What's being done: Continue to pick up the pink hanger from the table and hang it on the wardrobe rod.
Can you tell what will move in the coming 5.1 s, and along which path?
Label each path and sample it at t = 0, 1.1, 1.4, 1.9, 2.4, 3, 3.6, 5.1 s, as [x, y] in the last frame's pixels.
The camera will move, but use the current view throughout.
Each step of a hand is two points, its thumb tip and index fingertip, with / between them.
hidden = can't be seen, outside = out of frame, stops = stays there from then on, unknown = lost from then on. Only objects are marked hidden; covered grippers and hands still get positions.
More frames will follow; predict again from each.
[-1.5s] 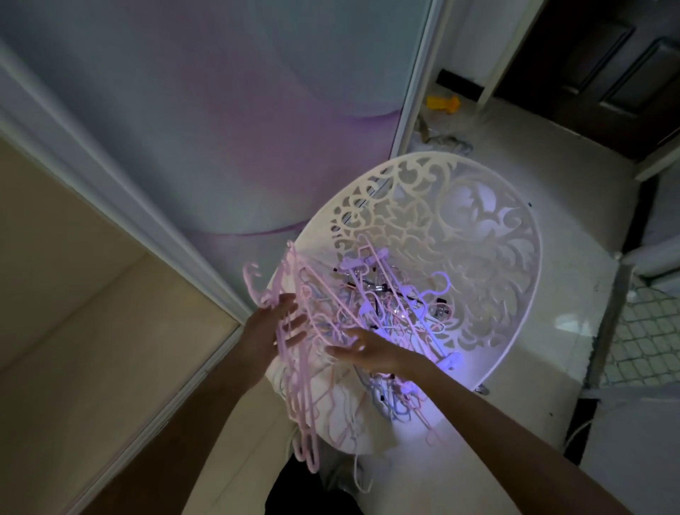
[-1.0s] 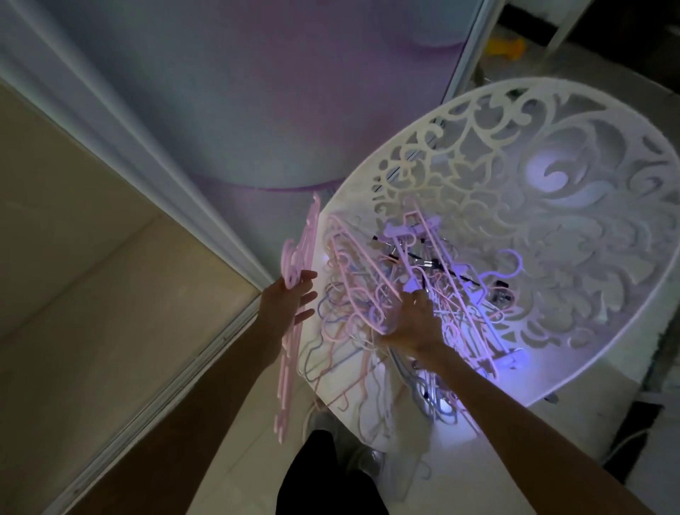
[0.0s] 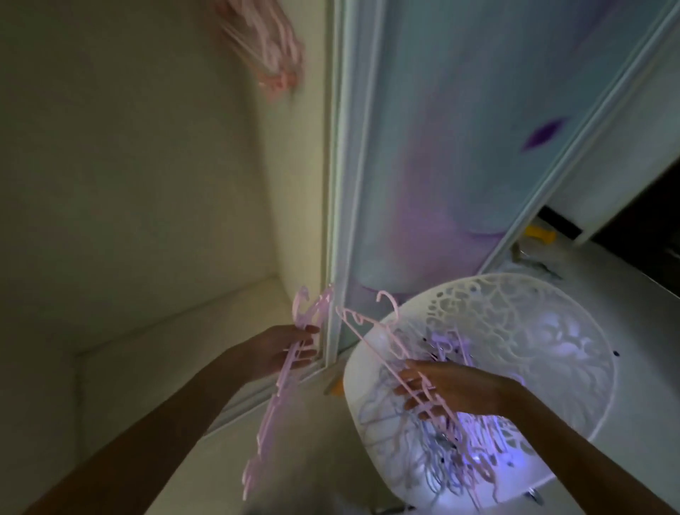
pink plastic hanger: [404, 372] [136, 6] outside [121, 5] [210, 0] outside hidden hidden
pink plastic hanger: [285, 377] [63, 144] [72, 116] [58, 105] [74, 96] [106, 94] [157, 38] hidden
pink plastic hanger: [288, 377] [40, 136] [52, 107] [38, 94] [54, 84] [86, 83] [61, 80] [53, 48]
left hand: [307, 337]/[317, 334] [48, 83]/[45, 82] [52, 45]/[53, 47] [48, 39]/[46, 39] [68, 26]/[79, 30] [94, 28]/[97, 24] [70, 26]/[79, 23] [63, 7]/[73, 4]
right hand: [406, 367]/[397, 383] outside/[140, 3] outside outside outside [81, 46]/[102, 84] [160, 22]/[157, 26] outside

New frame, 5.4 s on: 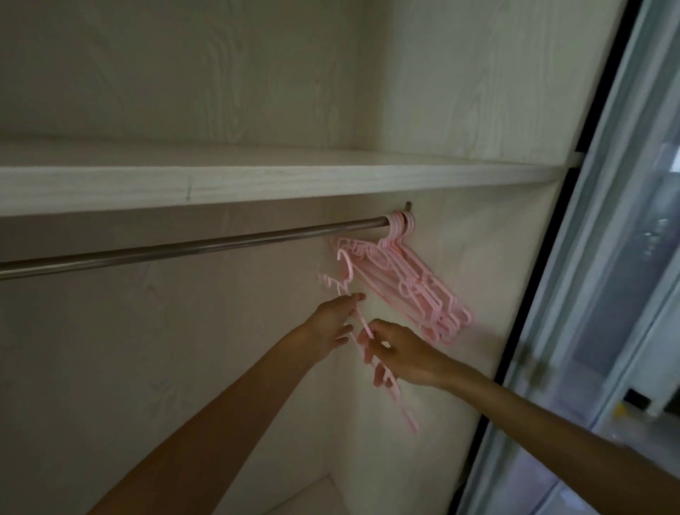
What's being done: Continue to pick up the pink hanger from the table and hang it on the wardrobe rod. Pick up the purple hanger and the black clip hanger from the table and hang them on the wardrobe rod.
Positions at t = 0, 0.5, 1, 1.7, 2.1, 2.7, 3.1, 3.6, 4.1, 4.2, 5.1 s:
pink plastic hanger: [367, 340] [379, 286] [358, 289] [400, 281] [398, 283] hidden hidden hidden hidden hidden hidden
left hand: [362, 296]/[372, 300] [305, 239]/[315, 217] [300, 230]/[314, 216] [300, 238]/[320, 214] [385, 354]/[395, 342] outside outside outside outside outside outside
right hand: [364, 340]/[360, 345] [382, 276]/[380, 285] [352, 247]/[346, 220] [391, 258]/[382, 240] [443, 394]/[441, 393] outside outside outside outside outside outside

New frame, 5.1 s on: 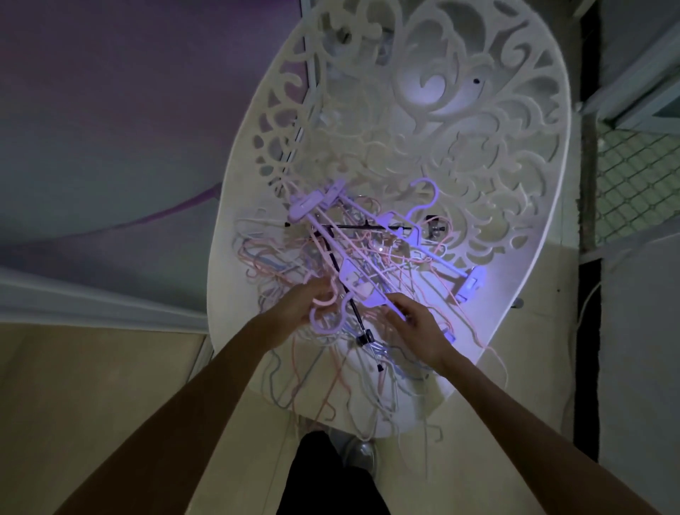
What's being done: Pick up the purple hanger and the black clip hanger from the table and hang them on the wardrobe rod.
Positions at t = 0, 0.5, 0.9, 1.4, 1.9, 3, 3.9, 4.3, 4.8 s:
purple clip hanger: [363, 281] [374, 286] [389, 251] [380, 248] hidden hidden hidden hidden hidden
pink plastic hanger: [367, 271] [364, 281] [342, 256] [307, 224] hidden hidden hidden hidden hidden
black clip hanger: [351, 299] [367, 310] [379, 294] [369, 312] hidden hidden hidden hidden hidden
left hand: [331, 284]/[341, 290] [350, 296]/[351, 295] [338, 266]/[356, 266] [321, 258]/[362, 270] unknown
right hand: [385, 309]/[374, 306] [402, 312]/[392, 308] [415, 289]/[400, 291] [445, 297]/[415, 315] unknown

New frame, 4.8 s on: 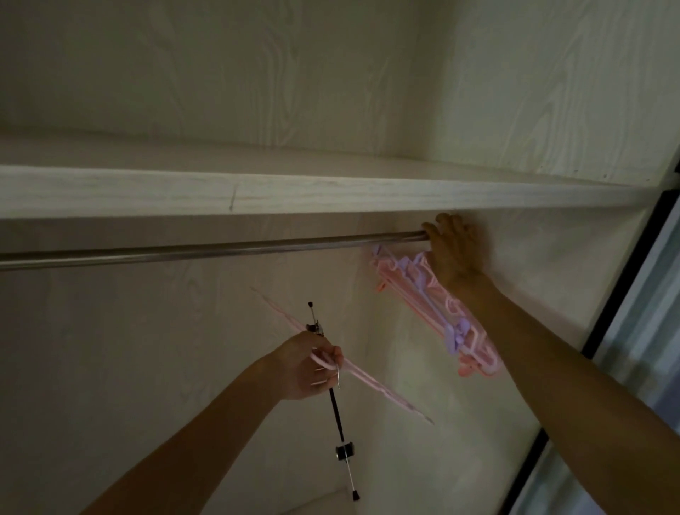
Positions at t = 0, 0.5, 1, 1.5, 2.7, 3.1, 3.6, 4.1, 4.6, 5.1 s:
purple clip hanger: [422, 292] [435, 310] stops
pink plastic hanger: [335, 359] [353, 451] outside [374, 503] [389, 304] [389, 312] [426, 298] [422, 303] stops
black clip hanger: [333, 398] [329, 453] [297, 499] outside [270, 432] [278, 421] [282, 399] [317, 402] [376, 354] [393, 282]
left hand: [334, 355]/[337, 356] [333, 372]/[342, 403] [291, 443]/[305, 434] [287, 486]/[298, 496] [281, 368]/[291, 366] [290, 356]/[301, 354] [296, 335]/[306, 333] [309, 366]/[318, 359] [367, 301]/[371, 270] [325, 274]/[329, 224]
right hand: [432, 254]/[429, 225] [344, 474]/[348, 454] outside [399, 506]/outside [390, 297]/[393, 286] [375, 263]/[379, 230] [422, 258]/[423, 224] [339, 392]/[332, 340] [405, 358]/[422, 376] [412, 290]/[408, 279]

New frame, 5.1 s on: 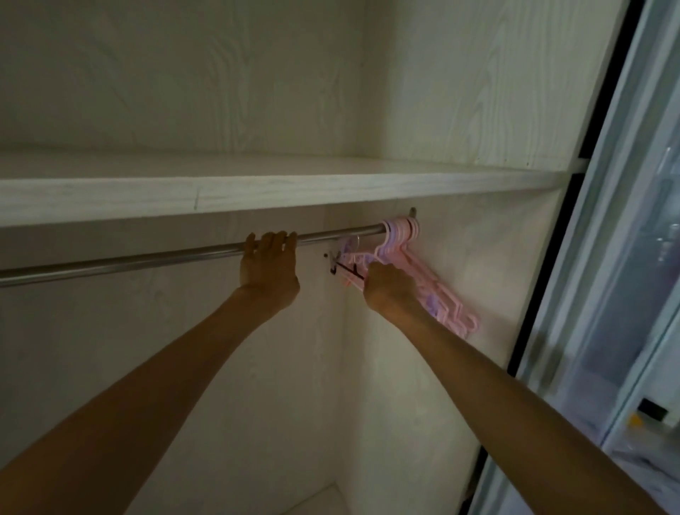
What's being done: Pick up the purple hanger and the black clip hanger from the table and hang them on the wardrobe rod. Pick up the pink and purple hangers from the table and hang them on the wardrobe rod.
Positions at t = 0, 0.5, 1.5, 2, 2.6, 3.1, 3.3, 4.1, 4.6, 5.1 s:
left hand: [292, 271]/[293, 224] [289, 267]/[292, 223] [420, 403]/[430, 397] outside outside outside outside outside outside outside
right hand: [375, 280]/[372, 270] [359, 249]/[352, 225] [492, 383]/[477, 378] outside outside outside outside outside outside outside

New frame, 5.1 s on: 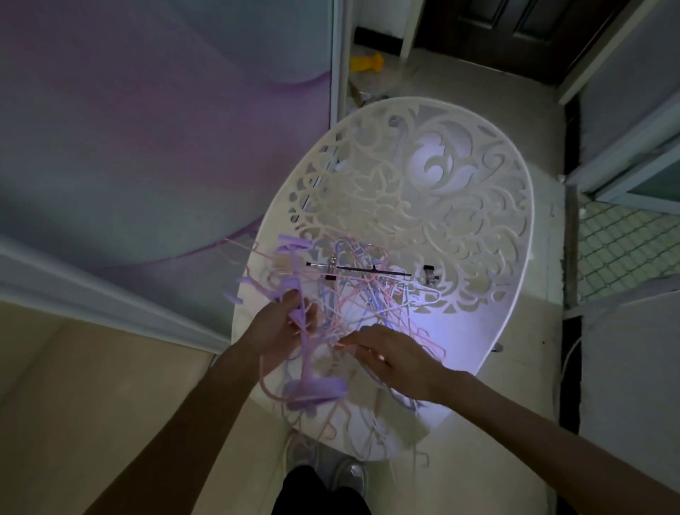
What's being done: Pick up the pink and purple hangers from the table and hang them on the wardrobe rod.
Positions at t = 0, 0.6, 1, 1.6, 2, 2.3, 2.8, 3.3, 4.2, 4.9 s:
purple clip hanger: [297, 306] [249, 322] [230, 312] [256, 311] [280, 317] [291, 344] [282, 331] [218, 374] hidden hidden
pink wire hanger: [303, 324] [251, 322] [242, 315] [256, 310] [282, 318] [290, 339] [286, 338] [197, 417] hidden hidden
pink wire hanger: hidden [364, 320] [375, 309] [397, 275] [407, 246] [421, 264] [410, 265] [310, 334] hidden hidden
left hand: [302, 294]/[309, 299] [256, 306]/[260, 297] [236, 297]/[242, 293] [262, 299]/[264, 291] [284, 297]/[288, 301] [299, 330]/[304, 325] [290, 316]/[294, 323] [205, 391]/[241, 360] unknown
right hand: [353, 344]/[337, 343] [365, 342]/[368, 304] [387, 319]/[385, 322] [420, 284]/[406, 300] [437, 253]/[421, 256] [461, 260]/[447, 257] [471, 253]/[449, 258] [491, 359]/[412, 316] unknown

